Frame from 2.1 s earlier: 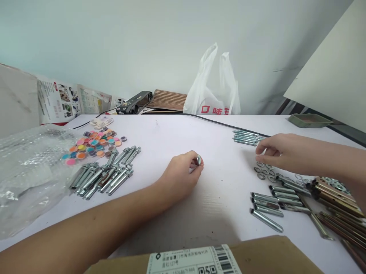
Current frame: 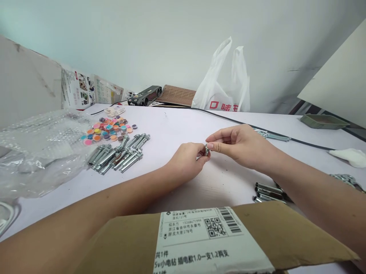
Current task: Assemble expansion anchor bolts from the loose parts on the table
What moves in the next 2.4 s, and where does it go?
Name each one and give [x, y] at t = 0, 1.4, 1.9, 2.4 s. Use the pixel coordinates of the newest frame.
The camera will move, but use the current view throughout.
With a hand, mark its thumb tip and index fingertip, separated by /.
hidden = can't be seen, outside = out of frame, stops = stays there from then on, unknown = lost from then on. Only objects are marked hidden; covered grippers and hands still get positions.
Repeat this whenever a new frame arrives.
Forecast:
flat steel washer: [207, 147] [264, 169] hidden hidden
silver expansion sleeve: [267, 189] [267, 189] [262, 185] [244, 152]
right hand: [208, 149]/[206, 147] [266, 183]/[262, 178] [260, 178]/[256, 178] [234, 138]/[246, 152]

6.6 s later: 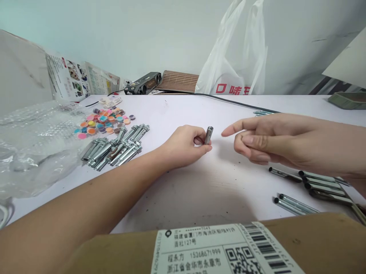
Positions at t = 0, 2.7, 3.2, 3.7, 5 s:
silver expansion sleeve: [208, 136] [211, 141] [210, 142] [211, 142] [210, 146]
left hand: [211, 148]/[209, 148] [217, 150]/[214, 150] [216, 149]/[215, 150] [217, 149]/[215, 150] [217, 151]/[218, 151]

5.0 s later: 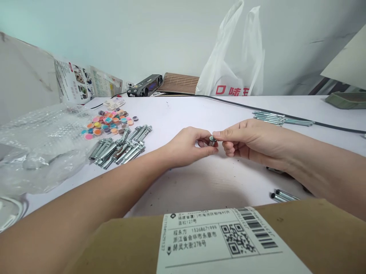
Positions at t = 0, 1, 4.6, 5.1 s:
silver threaded bolt: [211, 142] [212, 141] [203, 130] [203, 130]
flat steel washer: [212, 141] [213, 140] [204, 129] [204, 130]
silver expansion sleeve: [210, 144] [211, 144] [201, 131] [202, 132]
small spring washer: [212, 138] [213, 138] [205, 127] [205, 128]
left hand: [217, 149]/[218, 149] [218, 150]/[218, 150] [212, 138]/[209, 138] [210, 138]/[209, 138]
right hand: [212, 133]/[232, 146] [225, 126]/[240, 138] unknown

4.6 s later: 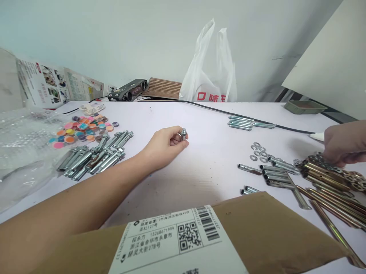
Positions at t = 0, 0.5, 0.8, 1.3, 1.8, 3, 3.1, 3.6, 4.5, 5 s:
silver threaded bolt: [182, 135] [182, 136] [182, 137] [184, 138] [184, 136] [186, 140] [185, 139] [187, 141] [179, 138] hidden
silver expansion sleeve: [180, 137] [181, 138] [181, 137] [183, 139] hidden [186, 142] [184, 141] [187, 143] [178, 140] hidden
silver hex nut: hidden hidden hidden [190, 129] [186, 133] [188, 136] [185, 136] [188, 138] [184, 131] hidden
left hand: [190, 143]/[188, 143] [188, 143]/[188, 143] [188, 144]/[188, 143] [189, 144]/[189, 144] [190, 144]/[185, 148] [191, 148]/[191, 150] [192, 147]/[191, 151] [192, 148]/[191, 151] [177, 156]/[169, 153] [103, 145]/[85, 137]

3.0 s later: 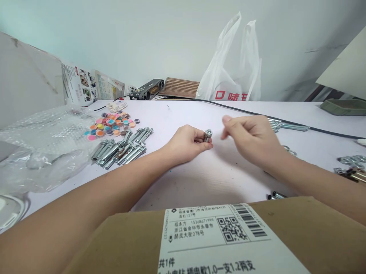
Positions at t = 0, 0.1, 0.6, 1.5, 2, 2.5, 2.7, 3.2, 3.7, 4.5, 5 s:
silver hex nut: [209, 133] [206, 133] [210, 136] [211, 126] hidden hidden hidden hidden hidden hidden hidden
silver threaded bolt: hidden hidden hidden hidden hidden hidden hidden hidden hidden [265, 128] [227, 128]
left hand: [212, 146]/[210, 148] [213, 145]/[211, 149] [212, 146]/[211, 149] [203, 151]/[194, 148] [129, 139]/[115, 130] [168, 125]/[165, 127] [220, 159]/[214, 166] [220, 157]/[215, 164] [217, 144]/[211, 153] [212, 136]/[208, 126] [219, 141]/[218, 128]
right hand: [221, 118]/[222, 139] [210, 128]/[208, 135] [215, 129]/[209, 141] [308, 85]/[320, 128] [255, 143]/[287, 148] [260, 176]/[271, 178] [264, 162]/[275, 160] [286, 159]/[295, 158] [293, 138]/[306, 135] [266, 131]/[268, 131] [238, 135]/[237, 134]

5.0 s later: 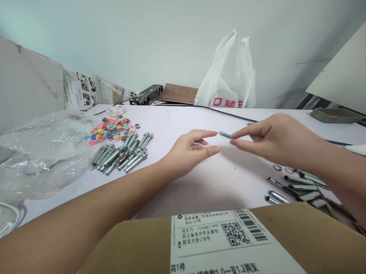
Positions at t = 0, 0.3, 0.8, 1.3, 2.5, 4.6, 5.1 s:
silver threaded bolt: [227, 135] [216, 143] [195, 135] [197, 135] [204, 141] [201, 140] [201, 140]
silver expansion sleeve: [282, 187] [282, 187] [282, 187] [273, 180] [216, 135] [201, 143] [201, 143]
left hand: [220, 148]/[218, 135] [224, 149]/[224, 140] [202, 137]/[201, 135] [202, 143]/[200, 143] [206, 152]/[204, 153] [208, 150]/[204, 150] [207, 149]/[203, 149]
right hand: [237, 142]/[236, 141] [221, 150]/[218, 148] [267, 164]/[282, 161] [260, 168]/[277, 169] [210, 137]/[208, 137] [272, 149]/[284, 148] [273, 151]/[286, 152]

